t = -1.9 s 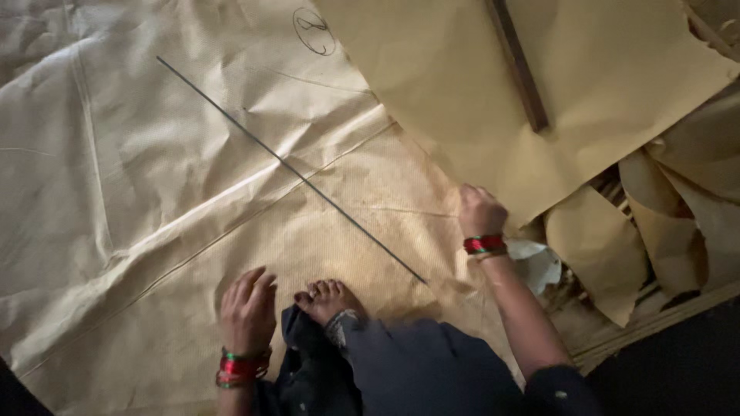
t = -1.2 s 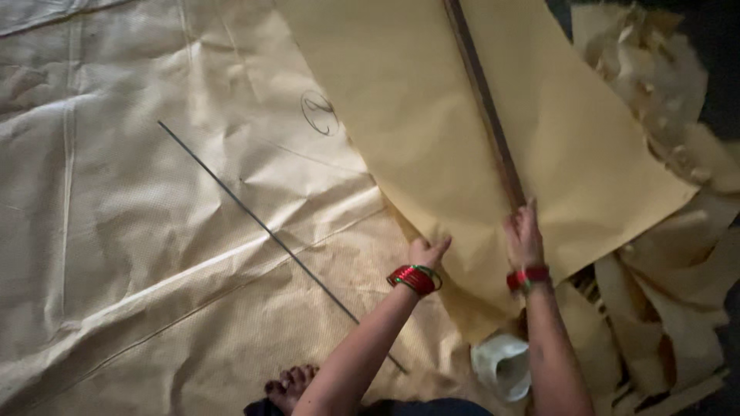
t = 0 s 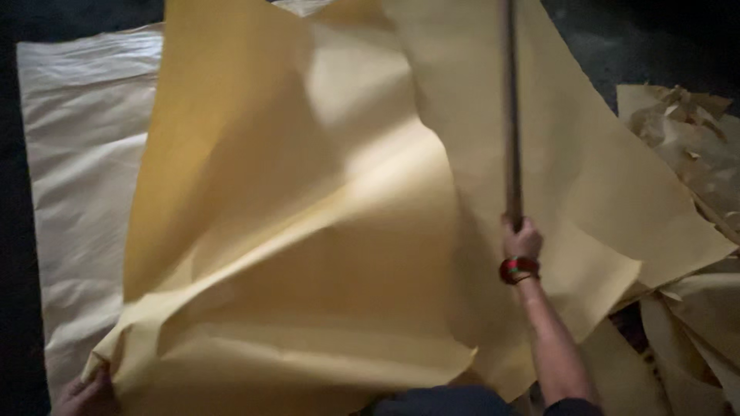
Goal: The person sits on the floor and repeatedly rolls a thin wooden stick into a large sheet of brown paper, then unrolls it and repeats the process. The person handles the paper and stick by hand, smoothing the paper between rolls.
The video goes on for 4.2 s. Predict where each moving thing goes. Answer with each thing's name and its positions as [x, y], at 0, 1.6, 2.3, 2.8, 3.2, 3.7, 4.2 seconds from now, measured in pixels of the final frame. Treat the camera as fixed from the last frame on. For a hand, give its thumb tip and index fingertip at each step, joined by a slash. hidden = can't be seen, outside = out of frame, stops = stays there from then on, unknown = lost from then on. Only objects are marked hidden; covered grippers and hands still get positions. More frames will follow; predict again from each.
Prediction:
thin metal rod: [361, 238] [361, 238] [361, 238] [361, 238] [315, 264] [252, 231] [341, 110]
brown paper sheet: [295, 231] [107, 272] [107, 299] [107, 299] [107, 299] [121, 294] [191, 216]
dark wooden bar: [511, 116] [537, 208] stops
brown paper sheet: [532, 220] [404, 210] [470, 182] [452, 190] stops
left hand: [81, 344]/[86, 328] [14, 353]/outside [323, 320]/[320, 294] [296, 346]/[289, 317] outside [208, 395]/[185, 370] [220, 403]/[220, 387]
right hand: [502, 210]/[513, 220] [421, 167]/[447, 146] [586, 110]/[604, 112] [528, 158]/[544, 155] [345, 286]/[354, 272] [261, 209]/[287, 196] [355, 65]/[364, 55]

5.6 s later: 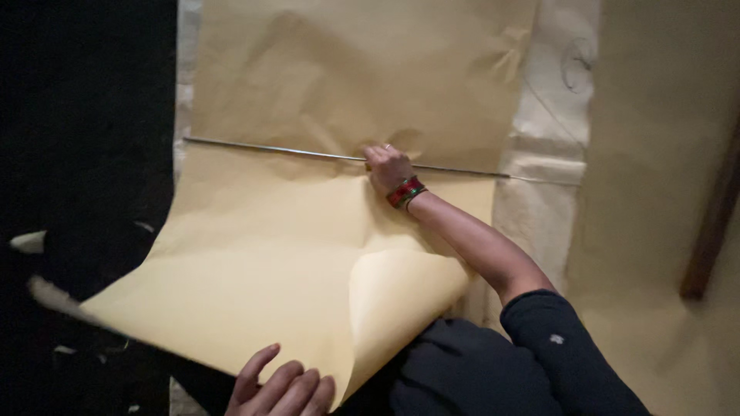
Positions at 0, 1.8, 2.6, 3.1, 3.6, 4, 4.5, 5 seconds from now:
thin metal rod: [347, 158] [369, 133] [361, 151] [379, 223] [380, 226] [382, 226] [384, 230] [389, 233]
brown paper sheet: [341, 185] [367, 51] [381, 60] [393, 100] [399, 110] [397, 123] [391, 118] [386, 132]
left hand: [320, 375]/[324, 379] outside [298, 164]/[302, 157] [344, 213]/[331, 185] [351, 206]/[332, 179] [344, 215]/[341, 214] [361, 219]/[361, 213] [296, 226]/[281, 221]
right hand: [367, 156]/[362, 148] [409, 231]/[427, 190] [461, 187]/[457, 177] [456, 229]/[486, 202] [467, 217]/[487, 193] [396, 226]/[399, 217] [409, 228]/[409, 221] [476, 232]/[484, 230]

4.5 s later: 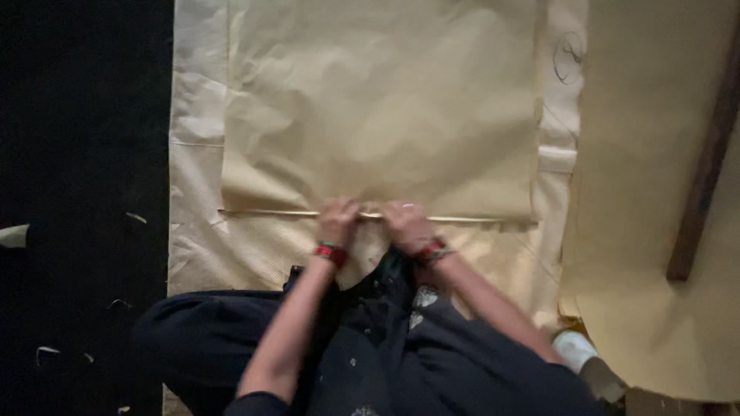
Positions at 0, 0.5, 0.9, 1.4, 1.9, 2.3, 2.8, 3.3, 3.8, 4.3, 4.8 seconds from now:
brown paper sheet: [382, 110] [376, 124] [376, 133] [375, 133] [376, 138] [382, 137] [382, 138] [379, 146] [378, 145] [384, 139] [392, 142]
left hand: [352, 213]/[352, 207] [285, 220]/[270, 216] [338, 222]/[328, 217] [363, 224]/[352, 212] [278, 222]/[269, 219] [281, 218]/[277, 214] [343, 224]/[339, 218] [283, 228]/[271, 221] [284, 220]/[273, 219] [290, 218]/[275, 204] [309, 204]/[266, 191]
right hand: [400, 220]/[400, 214] [467, 224]/[474, 222] [427, 220]/[437, 221] [394, 223]/[391, 217] [474, 230]/[488, 224] [487, 225]/[488, 226] [377, 225]/[376, 219] [463, 234]/[474, 225] [474, 227]/[486, 224] [460, 228]/[485, 208] [450, 196]/[492, 179]

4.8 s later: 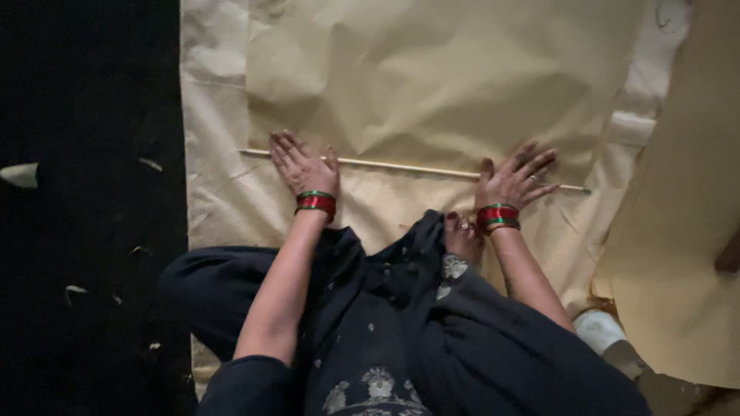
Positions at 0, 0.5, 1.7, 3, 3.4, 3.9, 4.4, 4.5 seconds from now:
thin metal rod: [414, 170] [411, 154] [425, 185] [412, 159] [405, 208] [418, 160] [416, 193] [418, 183]
brown paper sheet: [430, 87] [423, 66] [435, 88] [422, 87] [415, 136] [429, 113] [422, 161] [425, 156]
left hand: [330, 148]/[284, 130] [397, 154]/[392, 144] [402, 181]/[396, 173] [388, 162]/[380, 154] [380, 205]/[376, 201] [380, 161]/[376, 154] [352, 189]/[349, 178] [347, 175]/[346, 169]
right hand: [485, 156]/[536, 142] [485, 133]/[533, 112] [463, 176]/[498, 147] [494, 101]/[539, 76] [478, 202]/[512, 176] [496, 123]/[538, 95] [484, 164]/[520, 137] [489, 145]/[527, 119]

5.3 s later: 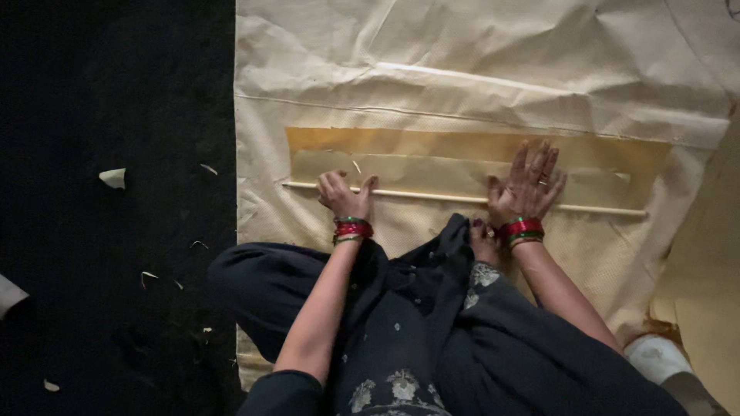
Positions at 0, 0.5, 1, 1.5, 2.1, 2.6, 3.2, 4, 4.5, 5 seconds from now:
thin metal rod: [464, 199] [443, 203] [464, 191] [469, 144] [461, 131] [408, 216] [422, 221] [410, 215] [407, 173] [397, 223]
brown paper sheet: [468, 173] [450, 175] [469, 177] [469, 143] [461, 131] [408, 216] [422, 221] [410, 215] [407, 173] [397, 223]
left hand: [369, 176]/[347, 176] [224, 143]/[182, 144] [395, 141]/[365, 115] [420, 91]/[392, 58] [416, 143]/[406, 128] [359, 220]/[349, 210] [366, 211]/[361, 210] [364, 212]/[350, 205] [355, 177]/[338, 171] [342, 221]/[332, 214]
right hand: [490, 176]/[527, 142] [473, 185]/[511, 148] [472, 175]/[508, 141] [475, 128]/[511, 90] [513, 98]/[558, 60] [534, 188]/[574, 160] [521, 214]/[559, 187] [517, 215]/[558, 188] [516, 127]/[565, 92] [502, 220]/[533, 193]

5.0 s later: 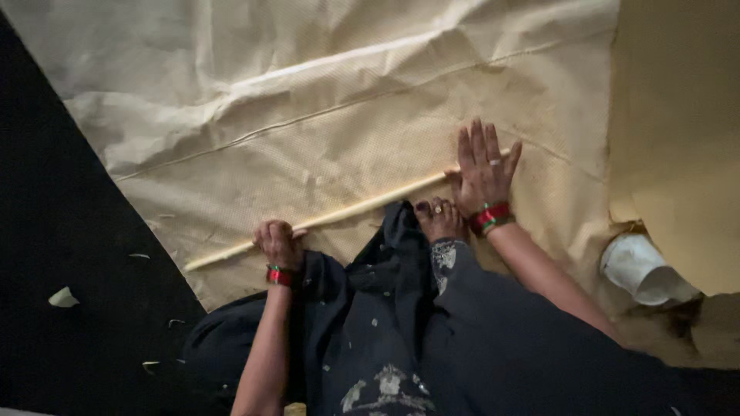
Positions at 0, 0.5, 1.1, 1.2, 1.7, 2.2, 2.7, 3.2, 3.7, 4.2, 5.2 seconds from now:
thin metal rod: [349, 211] [328, 161] [371, 182] [372, 164] [376, 191] [355, 143] [367, 154] [356, 143] [334, 91] [335, 87] [344, 114]
brown paper sheet: [349, 211] [328, 161] [371, 182] [372, 164] [376, 191] [355, 143] [367, 154] [356, 143] [334, 91] [335, 87] [344, 114]
left hand: [301, 228]/[288, 227] [275, 190]/[261, 188] [310, 203]/[297, 200] [304, 187]/[291, 186] [312, 219]/[297, 220] [303, 165]/[292, 165] [335, 166]/[322, 157] [310, 122]/[273, 98] [263, 65]/[218, 39] [298, 100]/[297, 87] [295, 80]/[245, 58]
right hand: [445, 166]/[464, 126] [415, 61]/[447, 7] [448, 105]/[486, 63] [444, 74]/[482, 27] [440, 153]/[477, 110] [429, 62]/outside [369, 96]/[387, 56] [312, 122]/[320, 72] [290, 65]/[297, 7] [275, 32]/outside [308, 86]/[331, 35]

